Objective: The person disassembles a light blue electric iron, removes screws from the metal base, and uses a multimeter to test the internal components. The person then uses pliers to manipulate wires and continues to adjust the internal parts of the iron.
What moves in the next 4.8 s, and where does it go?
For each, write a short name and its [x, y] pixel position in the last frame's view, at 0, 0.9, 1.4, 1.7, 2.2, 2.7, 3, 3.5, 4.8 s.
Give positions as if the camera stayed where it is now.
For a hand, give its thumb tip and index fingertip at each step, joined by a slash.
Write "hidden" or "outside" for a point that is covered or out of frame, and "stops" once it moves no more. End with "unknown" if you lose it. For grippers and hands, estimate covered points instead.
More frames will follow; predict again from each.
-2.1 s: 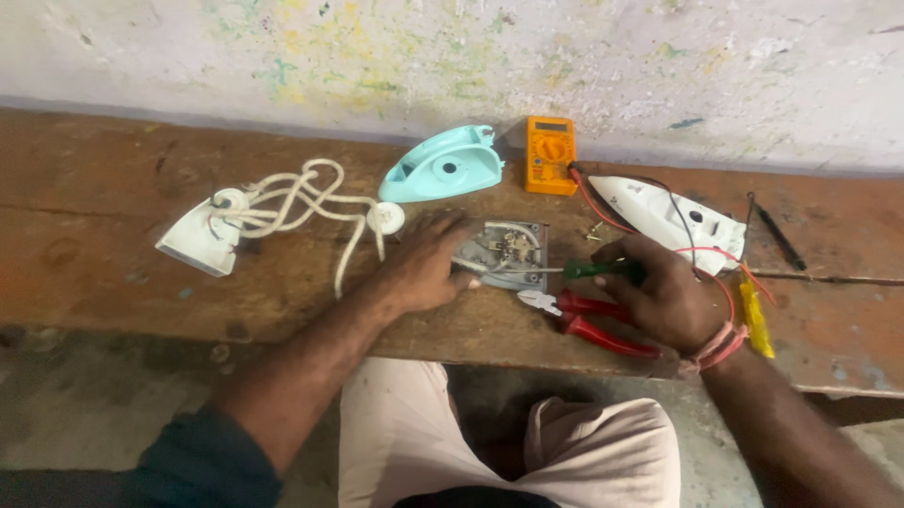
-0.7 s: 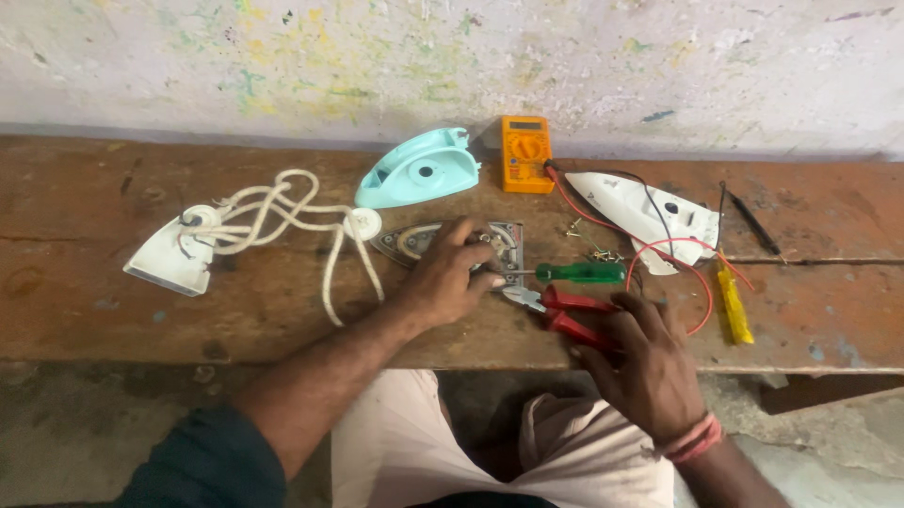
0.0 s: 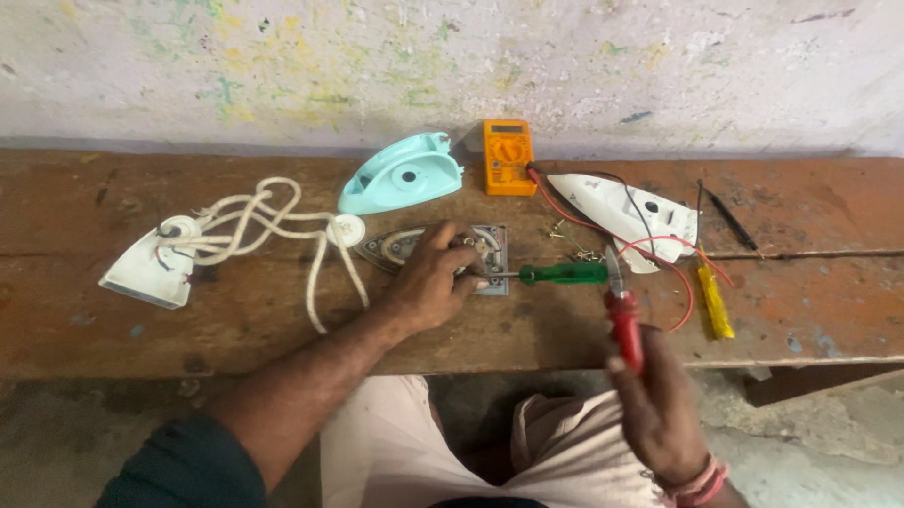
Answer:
green-handled screwdriver: [527, 274] [520, 274] [518, 277] [521, 276] [515, 274] [509, 274] [513, 275] [505, 269] [510, 268]
red-handled pliers: [623, 317] [606, 316] [647, 319] [735, 337] [596, 325] [634, 318] [608, 323] [600, 314] [730, 297]
left hand: [482, 286]/[475, 272] [475, 285]/[470, 272] [473, 281]/[469, 269] [473, 286]/[470, 271] [472, 282]/[470, 268] [468, 277]/[466, 266] [468, 280]/[465, 268] [465, 275]/[462, 265] [462, 278]/[457, 267]
right hand: [625, 356]/[628, 334] [606, 344]/[602, 338] [621, 343]/[615, 346] [646, 332]/[644, 335] [582, 359]/[578, 380] [616, 334]/[612, 344] [629, 329]/[614, 342] [596, 343]/[591, 368] [655, 318]/[653, 329]

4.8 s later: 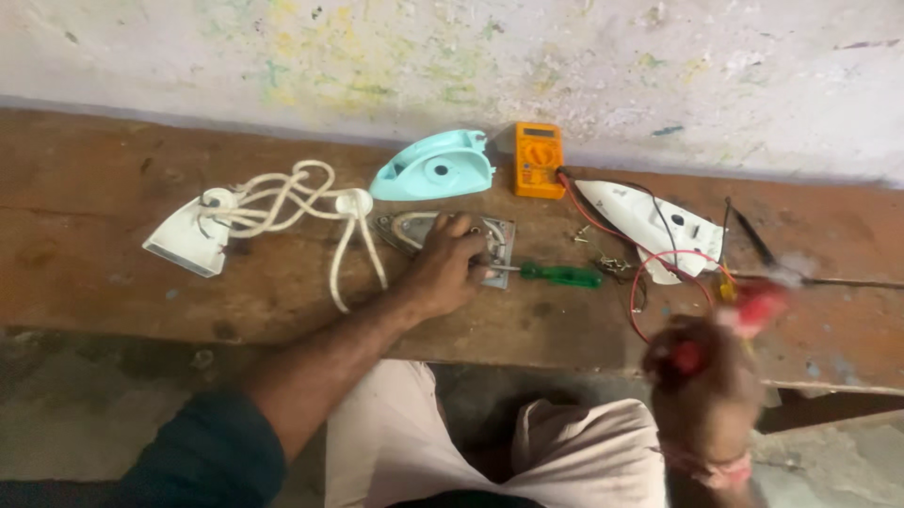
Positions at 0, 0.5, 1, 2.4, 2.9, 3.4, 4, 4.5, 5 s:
green-handled screwdriver: [527, 270] [518, 270] [508, 268] [517, 270] [513, 263] [513, 267] [515, 257] [516, 271] [515, 278]
red-handled pliers: [749, 310] [761, 345] [599, 318] [771, 290] stops
left hand: [479, 276]/[475, 265] [476, 276]/[471, 264] [471, 275]/[466, 263] [433, 275]/[436, 216] stops
right hand: [671, 327]/[667, 338] [671, 332]/[642, 346] [597, 347]/[601, 380] [528, 285]/[537, 270] [520, 273]/[531, 267] [520, 286]/[526, 267] [510, 266]/[532, 264] [517, 268]/[534, 281] [517, 302]/[521, 276]

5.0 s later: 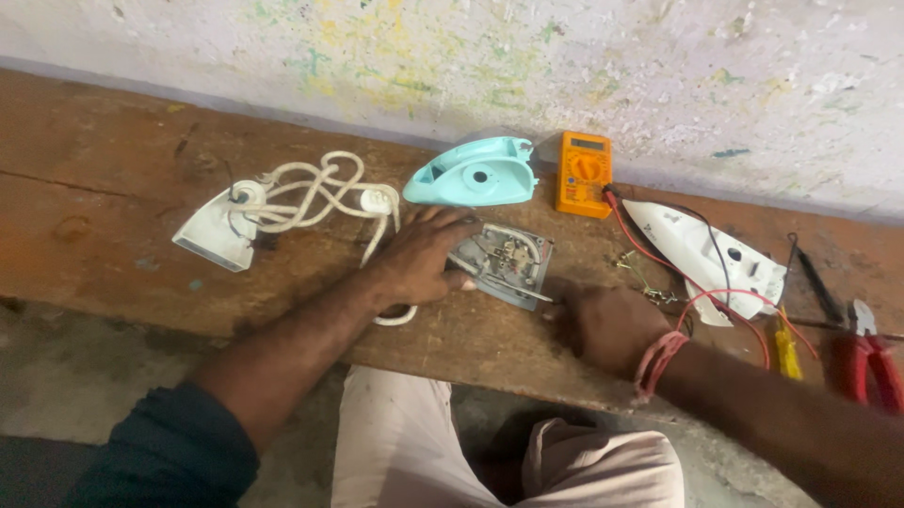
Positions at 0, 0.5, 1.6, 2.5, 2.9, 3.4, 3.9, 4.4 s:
green-handled screwdriver: [557, 301] [552, 300] [593, 314] stops
left hand: [468, 288]/[478, 226] [468, 286]/[479, 223] [484, 274]/[497, 236] [497, 306]/[492, 277] [493, 301]/[490, 274] [490, 297]/[492, 271] [463, 267]/[479, 233] [441, 238]/[462, 213]
right hand: [556, 327]/[562, 299] [545, 311]/[558, 310] [597, 337]/[604, 314] [592, 337]/[600, 318] [593, 340]/[598, 320] [595, 339]/[599, 321] [592, 339]/[599, 318] [598, 337]/[603, 315]

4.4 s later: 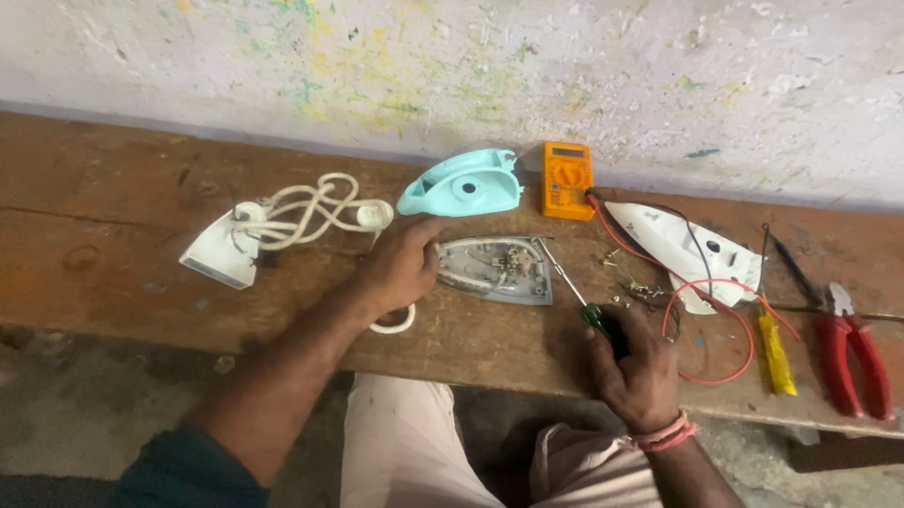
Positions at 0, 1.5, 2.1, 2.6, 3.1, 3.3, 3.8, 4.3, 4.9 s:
green-handled screwdriver: [588, 309] [610, 321] [593, 318] [593, 324] [578, 313] [579, 318] [594, 328] [601, 311] [600, 316]
metal iron soleplate: [489, 268] [505, 273] [507, 272] [507, 277] stops
left hand: [438, 246]/[456, 220] [522, 314]/[504, 234] [525, 309]/[513, 227] [522, 320]/[521, 229] [522, 314]/[515, 233] [521, 311]/[516, 232] [522, 308]/[516, 229] [521, 311]/[511, 222] [515, 306]/[514, 224]
right hand: [594, 332]/[598, 310] [632, 354]/[613, 321] [613, 356]/[590, 321] [602, 340]/[589, 315] [595, 360]/[579, 308] [592, 377]/[579, 316] [593, 341]/[593, 325] [594, 317]/[613, 325] [591, 329]/[614, 334]

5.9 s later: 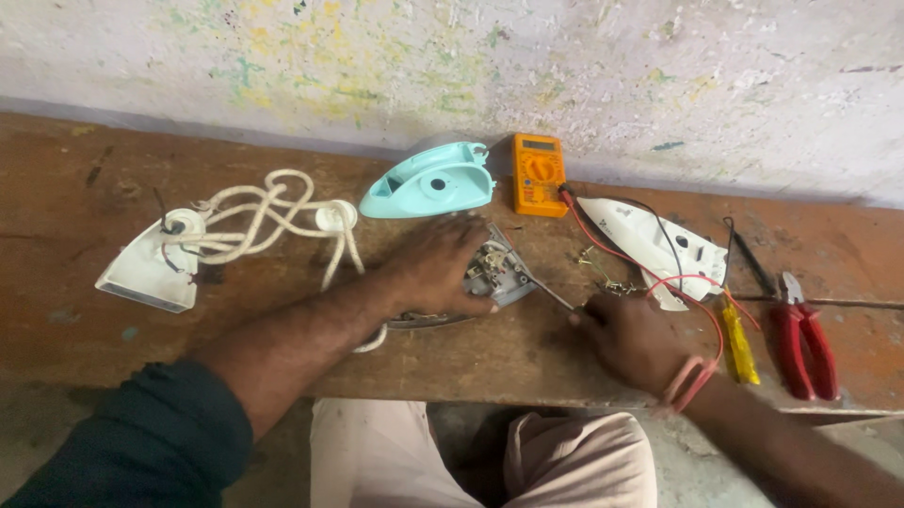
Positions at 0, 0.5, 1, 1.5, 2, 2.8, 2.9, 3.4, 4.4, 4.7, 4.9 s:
green-handled screwdriver: [576, 310] [571, 309] [575, 307] [575, 309] [569, 298] [573, 297] [574, 305] [576, 273] [578, 288] stops
right hand: [572, 319]/[588, 321] [566, 318]/[589, 329] [575, 321]/[582, 313] [583, 339]/[571, 308] [591, 325]/[573, 300] [594, 325]/[578, 293] [596, 345]/[576, 300] [585, 284]/[574, 274] [597, 309]/[579, 286] [584, 311]/[571, 283] [584, 310]/[569, 279]

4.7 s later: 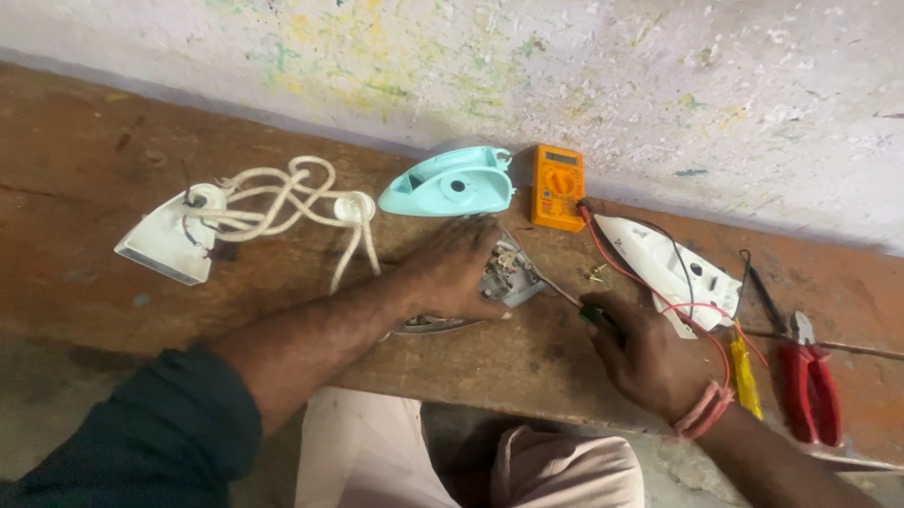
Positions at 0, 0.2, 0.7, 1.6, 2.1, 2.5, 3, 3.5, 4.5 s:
green-handled screwdriver: [585, 309] [583, 307] [570, 311] [582, 316] [586, 316] [584, 315] [580, 310] [582, 324] [580, 330]
right hand: [593, 331]/[583, 301] [593, 330]/[580, 297] [581, 346]/[572, 306] [590, 322]/[595, 342] [582, 326]/[602, 327] [582, 328]/[603, 330] [583, 308]/[592, 329] [587, 334]/[595, 318] [774, 386]/[822, 378]

